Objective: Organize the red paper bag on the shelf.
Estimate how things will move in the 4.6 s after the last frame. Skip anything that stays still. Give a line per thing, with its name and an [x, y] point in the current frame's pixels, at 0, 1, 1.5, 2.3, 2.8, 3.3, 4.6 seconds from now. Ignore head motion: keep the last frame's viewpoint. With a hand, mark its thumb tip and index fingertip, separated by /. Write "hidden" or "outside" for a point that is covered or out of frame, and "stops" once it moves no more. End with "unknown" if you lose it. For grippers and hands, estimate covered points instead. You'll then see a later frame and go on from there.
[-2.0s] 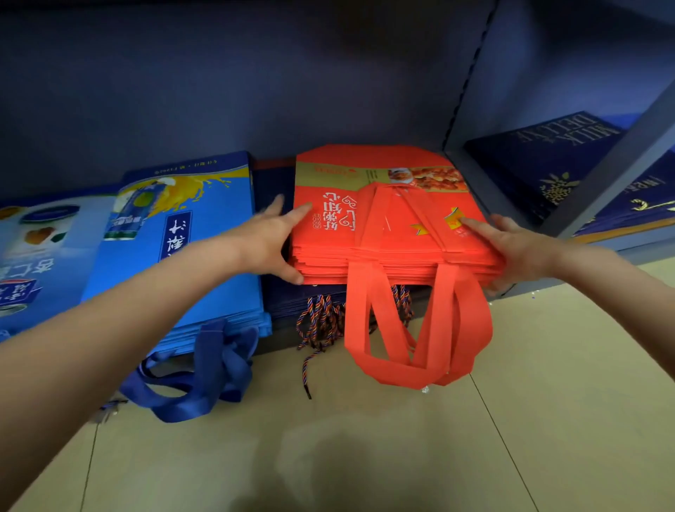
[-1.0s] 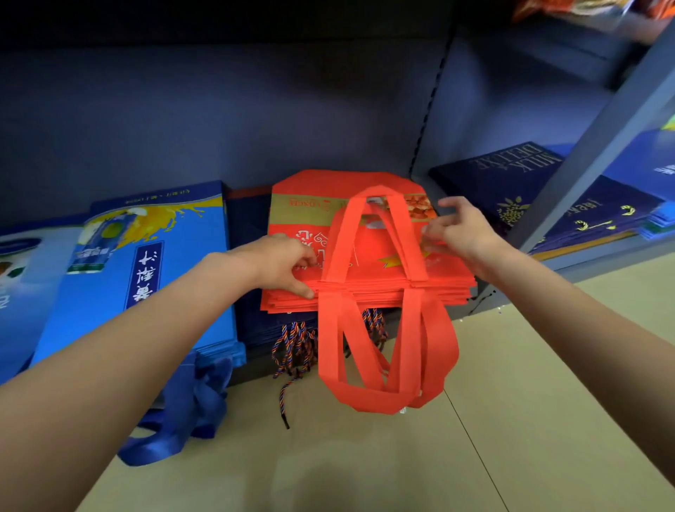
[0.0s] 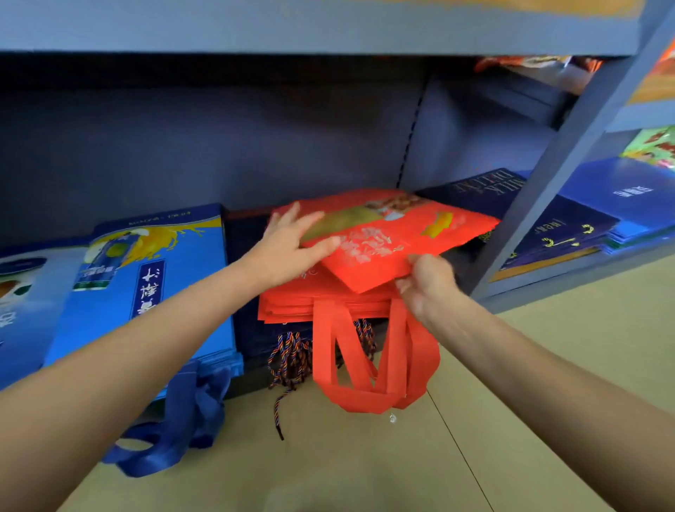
stack of red gift bags: [364, 243] [348, 255] [352, 253] [351, 253] [350, 256] [353, 256] [342, 236]
left hand: [349, 241]/[328, 208] [319, 304]/[329, 266] [304, 282]/[308, 271] [322, 268]/[311, 269] [314, 268]/[316, 254] [315, 289]/[310, 280] [275, 166]/[268, 165]
right hand: [399, 265]/[400, 239] [421, 312]/[407, 279] [377, 408]/[350, 355] [455, 202]/[461, 179] [452, 289]/[442, 286] [462, 280]/[456, 275] [387, 202]/[396, 158]

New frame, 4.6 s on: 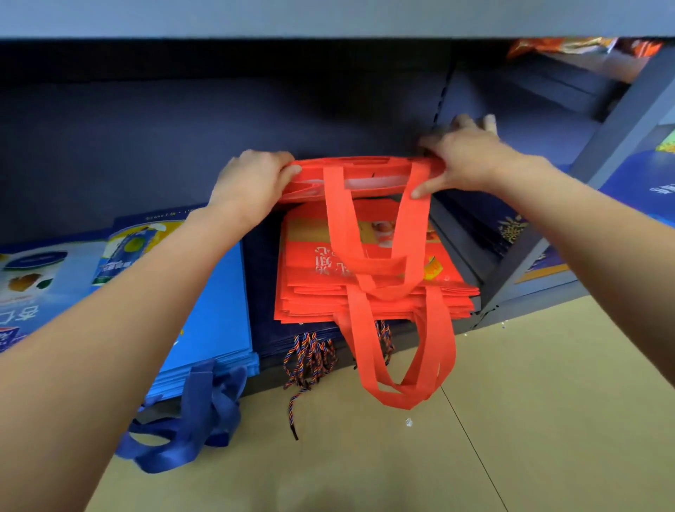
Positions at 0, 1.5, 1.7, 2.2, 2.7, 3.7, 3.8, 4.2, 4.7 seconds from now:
stack of red gift bags: [362, 234] [369, 250] [371, 252] [375, 246] [372, 245] [379, 252] [376, 250] [370, 245] [367, 245]
left hand: [294, 161]/[286, 160] [343, 239]/[344, 230] [343, 241]/[344, 234] [332, 224]/[328, 233] [343, 217]/[345, 197] [365, 284]/[374, 257] [361, 280]/[369, 252] [353, 289]/[361, 276] [331, 335]/[348, 308]
right hand: [410, 199]/[420, 153] [469, 319]/[447, 312] [468, 271]/[447, 257] [429, 228]/[437, 218] [411, 253]/[424, 232] [444, 298]/[435, 295] [443, 289]/[434, 287] [433, 285]/[438, 263] [458, 265]/[429, 249]

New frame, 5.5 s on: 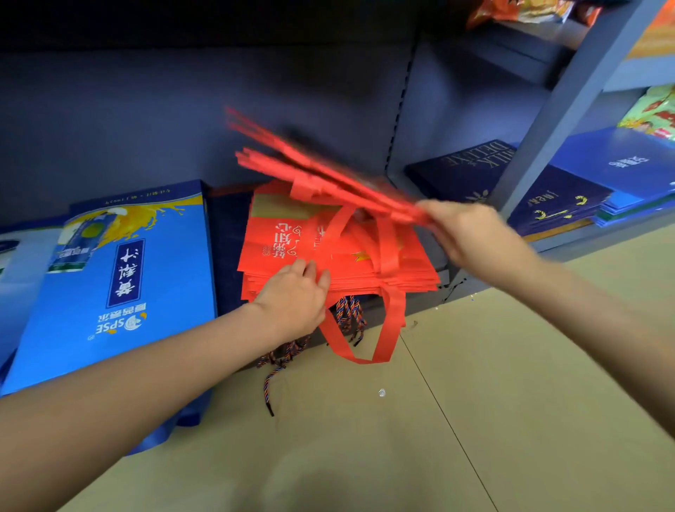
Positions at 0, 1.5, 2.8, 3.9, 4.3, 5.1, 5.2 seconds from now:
left hand: [328, 296]/[330, 255] [319, 268]/[323, 242] [294, 275]/[293, 228] [293, 260]/[307, 234] [288, 253]/[313, 235] [302, 298]/[318, 258] [300, 294]/[319, 260]
right hand: [436, 225]/[416, 207] [412, 270]/[383, 246] [396, 272]/[392, 227] [398, 269]/[389, 263] [420, 283]/[387, 270] [413, 309]/[377, 315] [414, 311]/[379, 317]

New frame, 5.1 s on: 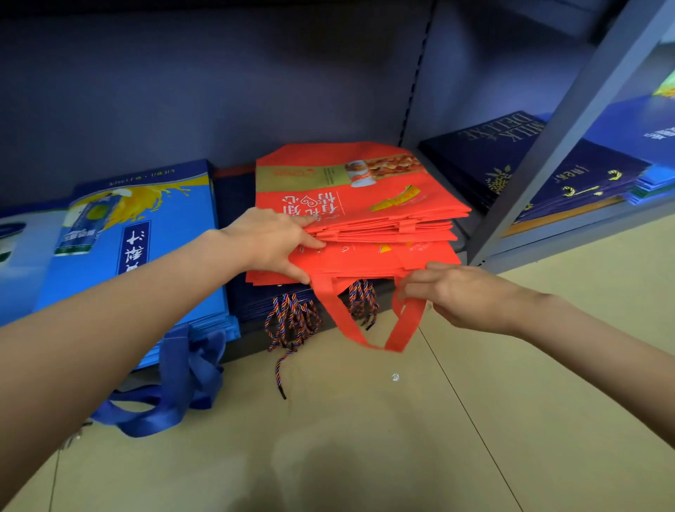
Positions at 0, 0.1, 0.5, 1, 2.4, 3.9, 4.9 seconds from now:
stack of red gift bags: [351, 205] [352, 203] [353, 203] [348, 187] [348, 209] [348, 186] [346, 201]
left hand: [313, 281]/[329, 240] [311, 277]/[330, 241] [311, 231]/[330, 222] [296, 167]/[313, 158] [309, 262]/[308, 249] [315, 170]/[318, 144] [295, 241]/[315, 195]
right hand: [431, 293]/[392, 299] [431, 295]/[395, 301] [448, 299]/[427, 282] [429, 252]/[407, 236] [414, 306]/[400, 267] [380, 139]/[388, 129] [387, 224]/[380, 201]

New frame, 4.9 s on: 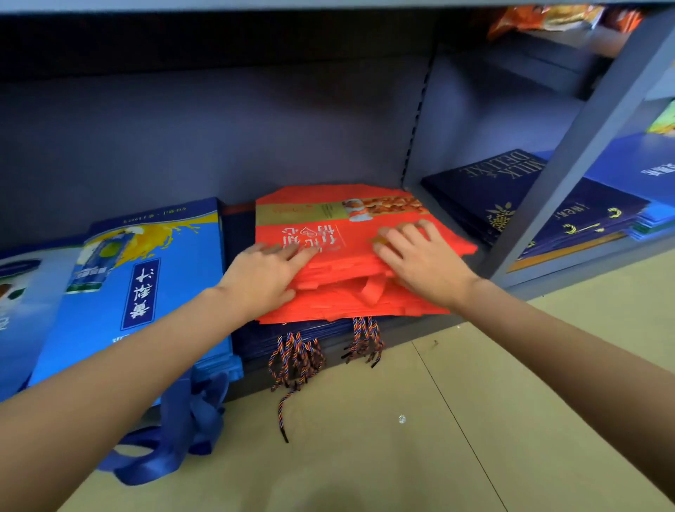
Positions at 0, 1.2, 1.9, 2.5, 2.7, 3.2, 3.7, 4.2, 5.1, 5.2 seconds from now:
stack of red gift bags: [350, 241] [356, 228] [346, 241] [345, 242] [348, 244] [359, 258] [433, 304] [477, 380] [488, 406] [496, 390]
left hand: [300, 280]/[321, 235] [287, 199]/[293, 162] [275, 302]/[313, 273] [312, 303]/[291, 245] [312, 300]/[284, 237] [315, 250]/[284, 248] [348, 368]/[329, 309] [417, 349]/[392, 268] [459, 339]/[490, 294] [470, 320]/[502, 285]
right hand: [390, 263]/[384, 240] [402, 254]/[385, 241] [442, 290]/[441, 285] [411, 298]/[424, 237] [410, 308]/[423, 237] [434, 265]/[448, 270] [523, 381]/[545, 310] [577, 411]/[586, 348] [578, 366]/[569, 328] [593, 350]/[585, 313]

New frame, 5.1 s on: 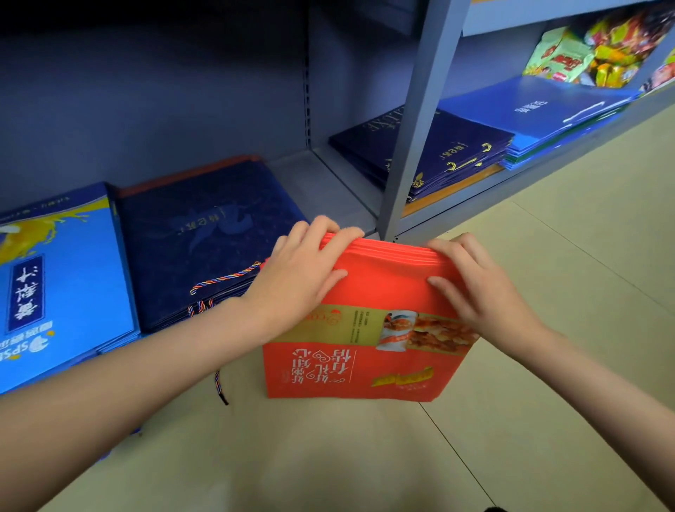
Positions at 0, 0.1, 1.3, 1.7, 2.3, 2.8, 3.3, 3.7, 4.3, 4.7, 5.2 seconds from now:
stack of red gift bags: [369, 319] [374, 304] [370, 215] [230, 223] [224, 239] [227, 233] [230, 200] [286, 165] [317, 170] [320, 170] [333, 173]
left hand: [344, 270]/[359, 225] [348, 251]/[366, 215] [249, 189]/[235, 178] [136, 205]/[127, 200] [185, 249]/[144, 225] [197, 336]/[161, 241] [208, 295]/[163, 221] [293, 250]/[241, 204] [319, 242]/[291, 195] [267, 150]/[265, 169] [265, 147]/[248, 156]
right hand: [431, 270]/[424, 241] [440, 255]/[434, 227] [441, 125]/[443, 93] [264, 163]/[287, 123] [317, 320]/[290, 230] [315, 302]/[296, 215] [326, 246]/[299, 171] [374, 176]/[333, 117] [358, 232]/[333, 180] [311, 174]/[317, 158] [283, 223]/[288, 182]

